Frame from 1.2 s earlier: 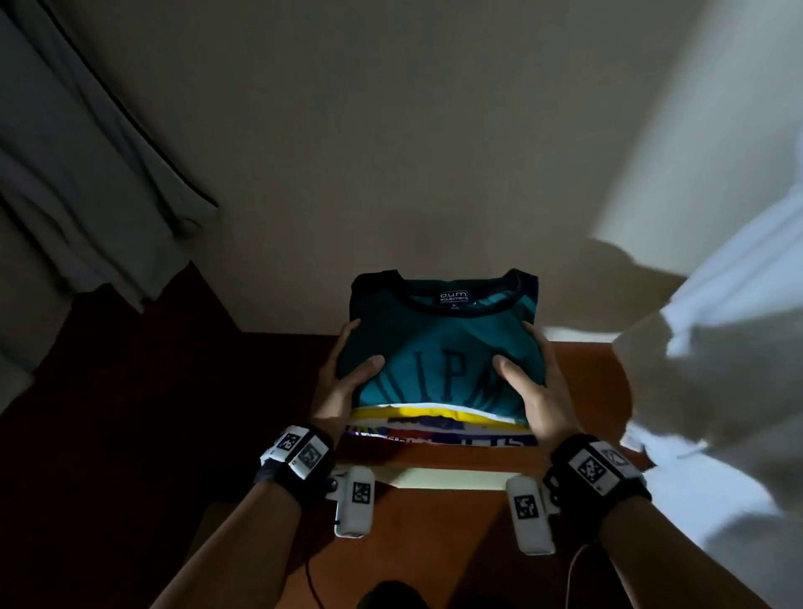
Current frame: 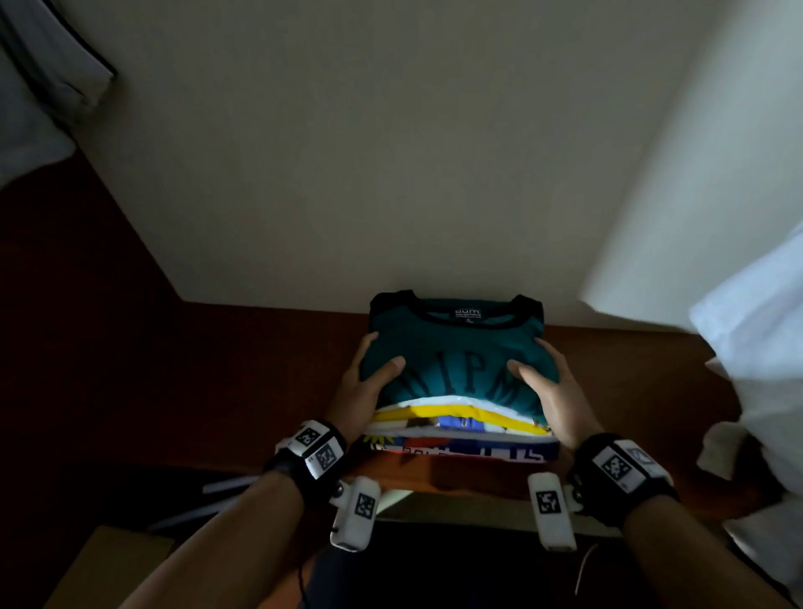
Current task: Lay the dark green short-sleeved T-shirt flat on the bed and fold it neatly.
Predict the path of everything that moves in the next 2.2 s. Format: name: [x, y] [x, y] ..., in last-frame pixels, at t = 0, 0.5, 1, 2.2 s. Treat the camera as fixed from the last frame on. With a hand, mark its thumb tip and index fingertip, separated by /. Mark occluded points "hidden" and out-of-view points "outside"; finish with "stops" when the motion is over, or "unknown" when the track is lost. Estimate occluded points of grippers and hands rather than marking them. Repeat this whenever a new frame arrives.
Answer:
stack of folded shirts with dark green T-shirt on top: [457, 374] [483, 374] [484, 361] [477, 365]
left hand: [402, 359]/[386, 331] [426, 341]/[394, 316] [457, 444]/[464, 345] [435, 343]/[420, 315]
right hand: [509, 363]/[528, 337] [544, 349]/[569, 329] [514, 425]/[505, 357] [513, 347]/[521, 322]

